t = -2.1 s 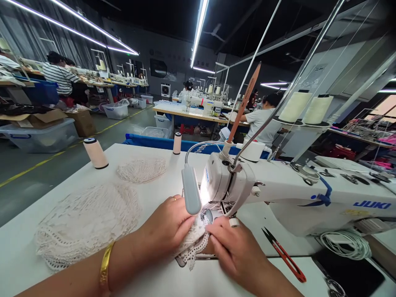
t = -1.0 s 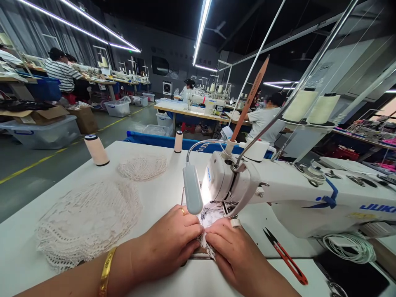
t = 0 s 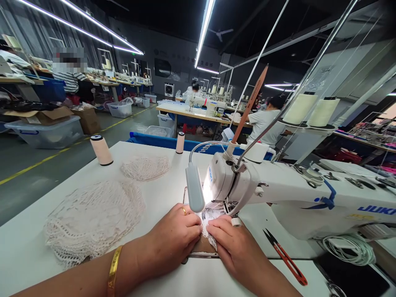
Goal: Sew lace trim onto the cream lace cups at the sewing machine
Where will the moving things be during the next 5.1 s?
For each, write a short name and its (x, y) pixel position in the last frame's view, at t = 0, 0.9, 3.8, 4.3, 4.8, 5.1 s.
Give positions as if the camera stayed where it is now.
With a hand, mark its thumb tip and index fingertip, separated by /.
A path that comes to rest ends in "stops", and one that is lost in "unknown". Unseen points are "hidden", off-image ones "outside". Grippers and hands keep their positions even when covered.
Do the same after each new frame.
cream lace cup: (96, 218) (96, 218) (94, 231) (93, 234) (167, 278) (186, 255)
left hand: (199, 231)/(200, 241) (197, 218)/(199, 224) (89, 231)/(83, 241) (95, 233)/(85, 242) (164, 247)/(168, 247) (179, 235)/(178, 227)
right hand: (221, 236)/(208, 238) (221, 228)/(206, 218) unknown

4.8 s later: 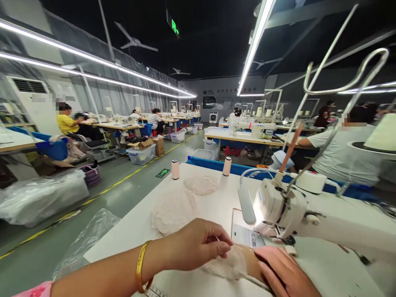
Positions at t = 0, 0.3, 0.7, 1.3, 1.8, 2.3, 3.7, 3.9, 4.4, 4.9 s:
cream lace cup: (226, 264) (237, 265) (251, 274) (256, 287) (258, 288) (257, 289) (255, 284) (256, 281) (257, 279) (257, 278)
left hand: (223, 241)/(224, 245) (231, 244)/(230, 237) (263, 270)/(250, 253) (257, 258)/(248, 259) (261, 263)/(251, 260) (258, 261)/(250, 257) (250, 245)/(249, 260) (249, 246)/(249, 260) (246, 246)/(250, 254) (246, 247)/(250, 253)
right hand: (263, 261)/(250, 253) (257, 262)/(249, 245) (266, 276)/(261, 267) (260, 263)/(262, 264) (261, 255)/(264, 268) (265, 259)/(266, 271) (264, 253)/(257, 251) (267, 254)/(255, 254) (271, 253)/(258, 250) (273, 253)/(258, 248)

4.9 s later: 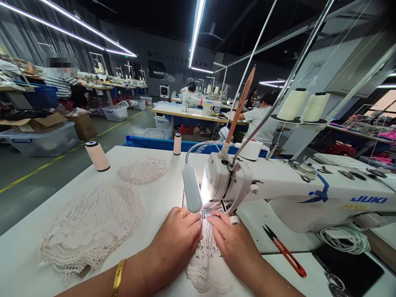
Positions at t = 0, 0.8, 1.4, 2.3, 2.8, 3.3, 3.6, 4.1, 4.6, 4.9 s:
cream lace cup: (206, 256) (209, 231) (205, 226) (207, 229) (209, 222) (208, 220) (207, 226) (209, 223) (210, 221) (209, 217)
right hand: (219, 224)/(207, 224) (217, 233)/(212, 241) (219, 222)/(214, 231) (211, 243)/(221, 258) (214, 230)/(216, 240) (221, 226)/(210, 226) (221, 244)/(208, 250) (224, 240)/(209, 241) (222, 239)/(207, 239) (224, 233)/(207, 230)

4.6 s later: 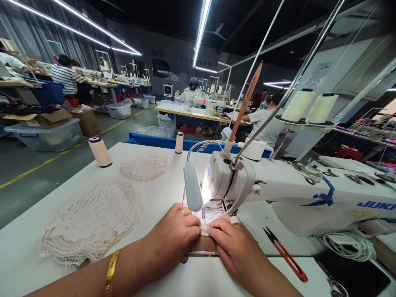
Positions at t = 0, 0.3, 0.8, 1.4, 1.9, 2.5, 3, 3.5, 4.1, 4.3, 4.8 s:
cream lace cup: (209, 220) (209, 216) (205, 215) (199, 226) (202, 250) (203, 241) (205, 226) (206, 222) (204, 216) (204, 215) (189, 214)
left hand: (194, 234)/(199, 241) (194, 220)/(195, 232) (195, 218)/(196, 226) (199, 235)/(188, 237) (195, 237)/(194, 244) (195, 227)/(196, 235) (197, 251)/(197, 266) (196, 241)/(200, 250) (195, 223)/(199, 228) (196, 225)/(199, 225) (191, 238)/(181, 245)
right hand: (222, 240)/(206, 238) (223, 233)/(206, 230) (218, 228)/(204, 216) (215, 233)/(201, 224) (221, 240)/(210, 246) (223, 236)/(206, 231) (220, 248)/(205, 252) (220, 243)/(206, 244) (222, 233)/(204, 219) (219, 231)/(204, 213) (209, 244)/(192, 235)

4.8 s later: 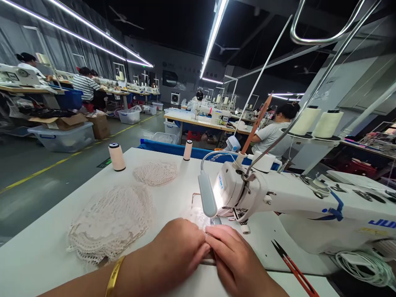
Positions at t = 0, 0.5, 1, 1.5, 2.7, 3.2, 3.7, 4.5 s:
cream lace cup: (199, 219) (185, 269) (208, 274) (211, 273) (212, 273) outside (227, 285) (224, 269)
left hand: (201, 243)/(192, 250) (184, 224)/(183, 227) (202, 231)/(204, 245) (205, 232)/(218, 234) (208, 233)/(214, 245) (228, 290)/(229, 292) (208, 235)/(209, 249) (207, 234)/(212, 244)
right hand: (219, 251)/(203, 239) (208, 281)/(201, 280) (217, 245)/(214, 243) (221, 242)/(222, 252) (221, 247)/(217, 245) (240, 281)/(247, 296) unknown

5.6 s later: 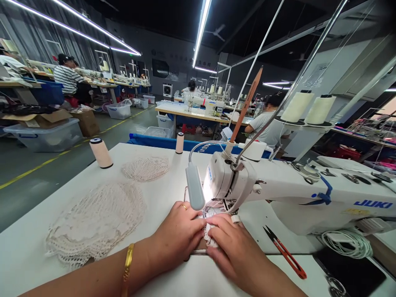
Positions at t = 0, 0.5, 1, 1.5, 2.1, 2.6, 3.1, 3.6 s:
cream lace cup: (210, 231) (216, 240) (209, 226) (211, 224) (212, 225) (210, 223) (203, 216) (202, 226)
left hand: (199, 227)/(203, 231) (203, 221)/(202, 227) (199, 235)/(198, 248) (197, 230)/(199, 237) (199, 223)/(203, 230) (197, 216)/(200, 221) (198, 224)/(194, 224) (198, 228)/(196, 238)
right hand: (210, 242)/(209, 240) (217, 219)/(214, 228) (208, 254)/(210, 250) (211, 243)/(206, 239) (212, 234)/(207, 235) (212, 230)/(206, 220) (216, 232)/(205, 222) (216, 232)/(209, 237)

